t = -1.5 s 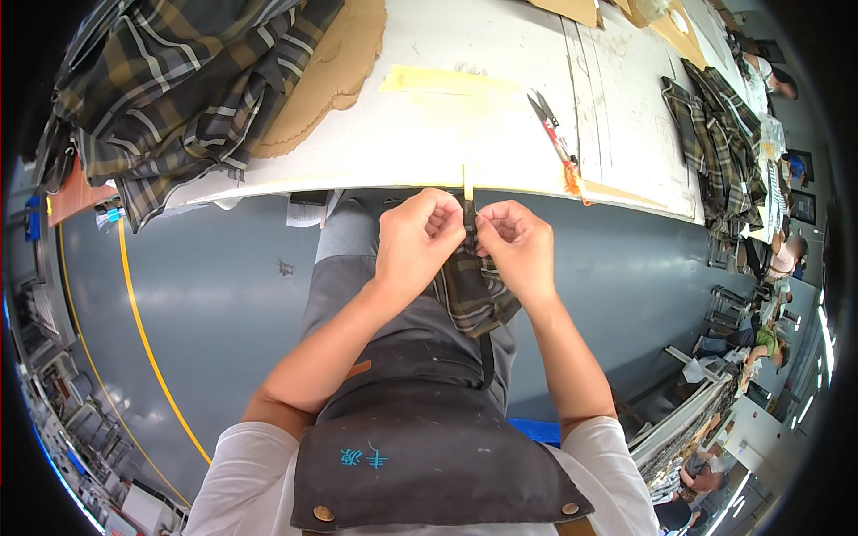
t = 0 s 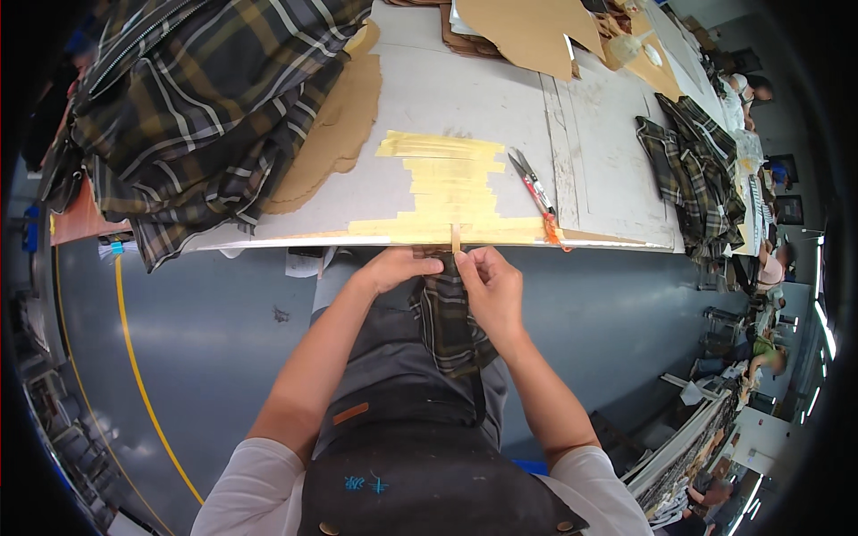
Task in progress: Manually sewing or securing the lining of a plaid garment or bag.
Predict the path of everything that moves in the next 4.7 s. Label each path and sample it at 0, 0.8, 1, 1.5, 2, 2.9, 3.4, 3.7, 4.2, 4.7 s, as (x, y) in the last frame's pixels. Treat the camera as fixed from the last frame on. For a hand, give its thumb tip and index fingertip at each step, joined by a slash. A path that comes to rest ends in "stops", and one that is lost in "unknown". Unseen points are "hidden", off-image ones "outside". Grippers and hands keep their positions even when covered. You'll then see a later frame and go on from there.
dark plaid fabric piece: (453, 322) (441, 337) (444, 336) (442, 329) (443, 332) (444, 333) (443, 332) (443, 347) (498, 429) (506, 379)
left hand: (439, 265)/(449, 236) (453, 260)/(464, 255) (453, 260)/(461, 251) (450, 258)/(459, 250) (450, 260)/(458, 251) (447, 259)/(457, 249) (445, 256)/(455, 246) (443, 331)/(437, 315) (439, 397)/(428, 382) (460, 378)/(447, 365)
right hand: (459, 255)/(466, 267) (460, 270)/(472, 278) (461, 262)/(468, 270) (464, 247)/(468, 262) (460, 253)/(459, 260) (467, 252)/(462, 259) (462, 251)/(460, 248) (453, 356)/(462, 334) (510, 436)/(514, 432) (534, 401)/(535, 393)

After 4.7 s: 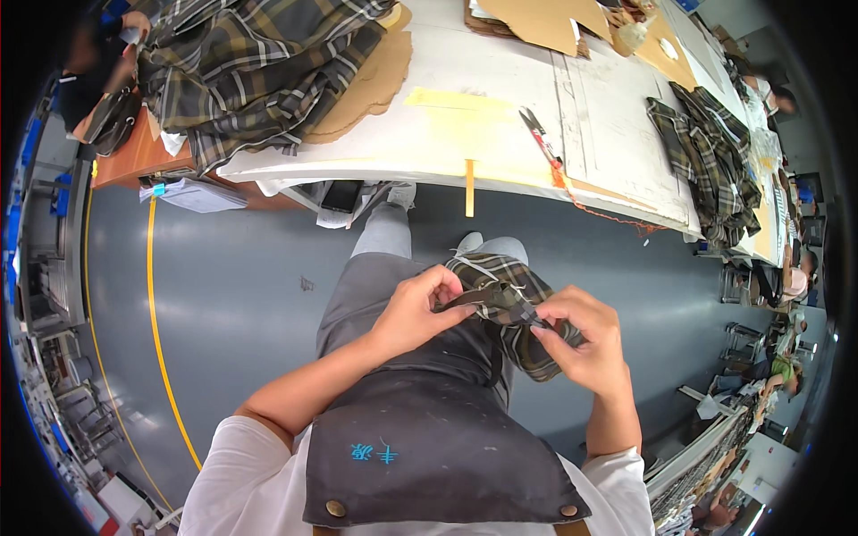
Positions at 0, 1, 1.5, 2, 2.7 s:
dark plaid fabric piece: (512, 308) (471, 321) (472, 337) (468, 334) (463, 326)
left hand: (469, 312)/(457, 299) (434, 337)/(483, 316) (418, 309)/(436, 311) (413, 301)/(465, 286) (428, 316)/(461, 297)
right hand: (539, 329)/(539, 312) (479, 331)/(486, 314) (463, 305)/(469, 306) (478, 289)/(478, 302) (477, 296)/(485, 306)

